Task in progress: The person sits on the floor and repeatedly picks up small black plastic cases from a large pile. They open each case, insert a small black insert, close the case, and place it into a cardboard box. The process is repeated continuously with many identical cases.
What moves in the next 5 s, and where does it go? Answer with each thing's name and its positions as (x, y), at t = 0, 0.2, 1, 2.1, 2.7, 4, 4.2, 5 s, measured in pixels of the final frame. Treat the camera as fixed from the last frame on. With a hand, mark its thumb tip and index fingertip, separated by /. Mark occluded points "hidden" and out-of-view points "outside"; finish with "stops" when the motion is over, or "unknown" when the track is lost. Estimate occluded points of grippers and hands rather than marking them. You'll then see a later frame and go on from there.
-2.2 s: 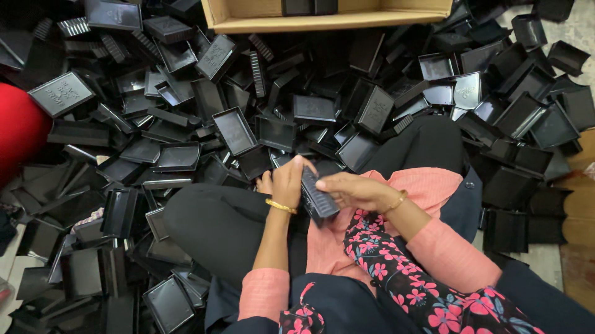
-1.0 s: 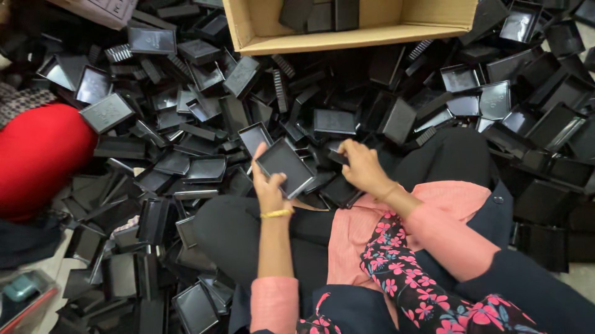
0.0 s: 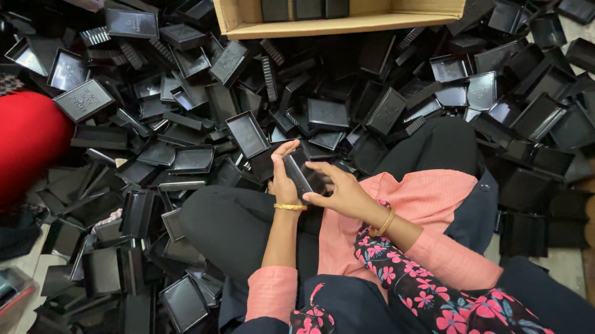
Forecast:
black plastic case base: (296, 176) (307, 190) hidden hidden hidden hidden hidden hidden
black plastic case base: hidden hidden (294, 165) (301, 170) (306, 180) hidden hidden hidden
black plastic case lid: (327, 112) (327, 112) (322, 113) (309, 163) (309, 173) hidden hidden hidden
black plastic case base: hidden hidden hidden hidden hidden (338, 218) (332, 209) (303, 181)
black plastic case lid: hidden hidden hidden hidden hidden (355, 126) (353, 139) (317, 169)
left hand: (271, 155)/(293, 146) (275, 150)/(293, 162) (324, 172)/(321, 161) (281, 150)/(295, 134) (279, 149)/(281, 163) (336, 201)/(321, 185) (321, 192)/(319, 180) (280, 155)/(302, 145)
right hand: (309, 197)/(309, 167) (323, 186)/(311, 178) (326, 128)/(318, 104) (312, 187)/(313, 155) (315, 185)/(319, 171) (376, 133)/(371, 110) (381, 147)/(369, 135) (319, 191)/(325, 156)

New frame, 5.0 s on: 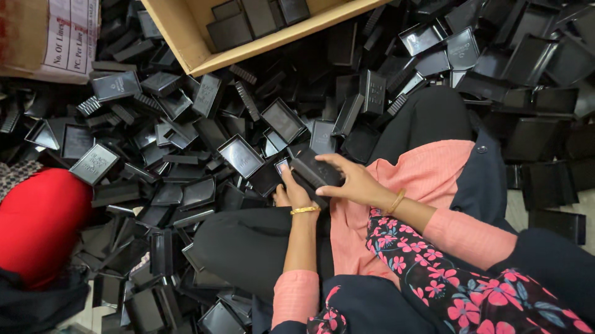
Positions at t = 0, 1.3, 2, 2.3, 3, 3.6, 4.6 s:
black plastic case base: (241, 156) (245, 156) (298, 177) (305, 186) hidden hidden hidden
black plastic case lid: (323, 137) (321, 151) (307, 167) (310, 181) hidden hidden hidden
black plastic case base: (283, 121) (283, 121) (283, 121) (283, 121) (283, 121) (265, 185) (316, 191)
black plastic case lid: hidden hidden hidden hidden (310, 156) (309, 161) (323, 188)
left hand: (280, 167)/(299, 152) (242, 158)/(214, 145) (273, 162)/(292, 143) (280, 160)/(304, 156) (265, 143)/(270, 145) (256, 186)/(245, 161) (289, 164)/(308, 168)
right hand: (321, 193)/(319, 158) (323, 146)/(299, 137) (306, 180)/(308, 154) (311, 181)/(311, 183) (315, 55)/(304, 61) (323, 177)/(310, 149) (328, 195)/(321, 197)

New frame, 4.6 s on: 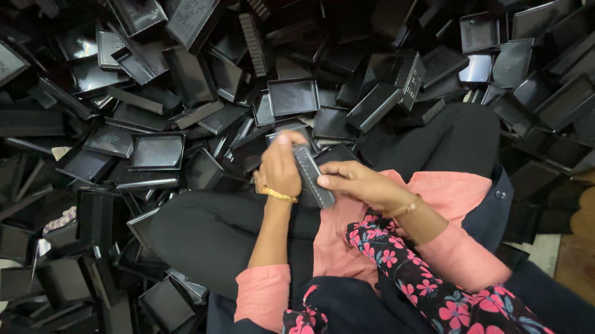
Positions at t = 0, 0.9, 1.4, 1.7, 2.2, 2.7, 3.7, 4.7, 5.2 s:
black plastic case base: (293, 96) (287, 99) (278, 148) (288, 149) (298, 167) (293, 136) hidden hidden hidden
black plastic case lid: (335, 123) (324, 121) (332, 104) (298, 142) (302, 163) (296, 129) hidden hidden hidden
black plastic case base: hidden hidden hidden hidden hidden hidden (294, 150) (300, 153) (303, 167)
left hand: (282, 136)/(301, 143) (303, 121)/(298, 114) (234, 130)/(271, 105) (259, 125)/(285, 105) (266, 119)/(292, 131) (254, 116)/(273, 121) (269, 128)/(276, 106) (285, 130)/(305, 113) (267, 125)/(277, 135)
right hand: (320, 185)/(307, 180) (319, 123)/(317, 91) (338, 136)/(342, 126) (301, 173)/(314, 133) (317, 180)/(307, 162) (327, 131)/(343, 120) (304, 179)/(310, 151) (307, 176)/(313, 133) (317, 176)/(325, 164)

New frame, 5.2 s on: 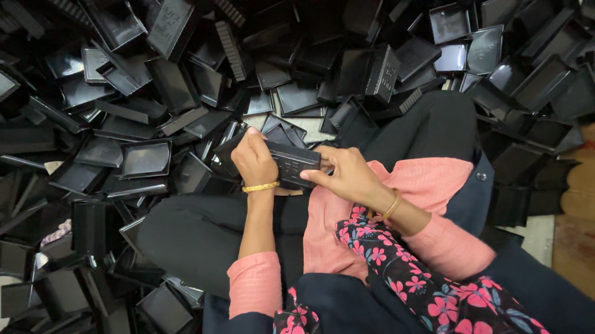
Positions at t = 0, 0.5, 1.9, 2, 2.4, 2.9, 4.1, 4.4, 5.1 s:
black plastic case base: hidden (288, 141) (290, 157) (294, 157) hidden hidden hidden hidden hidden
black plastic case base: hidden hidden hidden hidden (278, 128) (276, 138) (287, 152) (274, 136) hidden
black plastic case lid: hidden hidden hidden hidden hidden (345, 74) (290, 143) (277, 129) hidden
left hand: (252, 128)/(264, 138) (283, 132)/(273, 121) (254, 120)/(263, 136) (256, 120)/(267, 134) (296, 135)/(285, 115) (244, 126)/(256, 110) (255, 113)/(258, 130) (241, 108)/(250, 119) (262, 132)/(245, 105)
right hand: (303, 174)/(311, 162) (380, 34)/(391, 21) (305, 167)/(308, 153) (308, 164)/(315, 153) (389, 22)/(376, 13) (339, 89)/(352, 53) (302, 160)/(306, 147) (302, 124)/(322, 120) (322, 116)/(338, 90)

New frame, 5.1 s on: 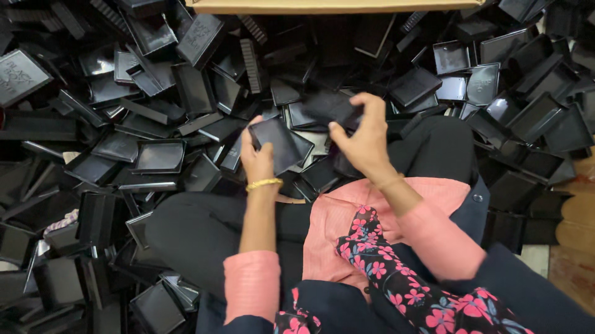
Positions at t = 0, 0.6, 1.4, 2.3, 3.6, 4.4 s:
black plastic case base: (275, 145) (281, 146) (287, 160) hidden hidden hidden
black plastic case lid: (333, 109) (289, 138) (289, 152) hidden hidden hidden
black plastic case base: hidden hidden hidden (267, 140) (295, 179) hidden
black plastic case lid: hidden hidden hidden (307, 119) (299, 174) hidden
left hand: (270, 144)/(256, 117) (253, 129)/(268, 111) (253, 129)/(260, 142) (247, 138)/(248, 120) (262, 132)/(281, 149) (286, 157)/(281, 158)
right hand: (328, 133)/(345, 110) (295, 164)/(298, 133) (303, 165)/(320, 157) (317, 132)/(318, 117) (308, 175)/(296, 171) outside

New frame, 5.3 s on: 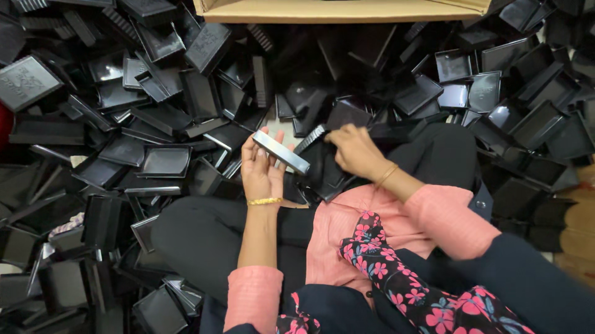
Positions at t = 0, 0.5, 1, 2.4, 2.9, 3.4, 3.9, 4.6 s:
black plastic case base: (281, 152) (277, 169) (296, 169) (307, 66) hidden hidden hidden hidden
black plastic case lid: hidden (375, 42) (322, 152) (311, 59) hidden hidden hidden hidden
black plastic case base: hidden hidden hidden hidden (236, 129) (306, 131) (300, 137) (280, 159)
black plastic case lid: hidden hidden hidden hidden (331, 107) (326, 119) (321, 121) (286, 150)
left hand: (257, 149)/(258, 133) (237, 147)/(263, 128) (260, 144)/(291, 130) (245, 119)/(241, 128) (227, 126)/(227, 117) (293, 147)/(292, 135) (266, 133)/(280, 117) (234, 141)/(267, 126)
right hand: (339, 147)/(330, 140) (366, 99)/(372, 49) (336, 157)/(337, 134) (338, 87)/(343, 92) (335, 127)/(331, 96) (325, 145)/(324, 133) (315, 150)/(317, 127) (291, 185)/(293, 145)

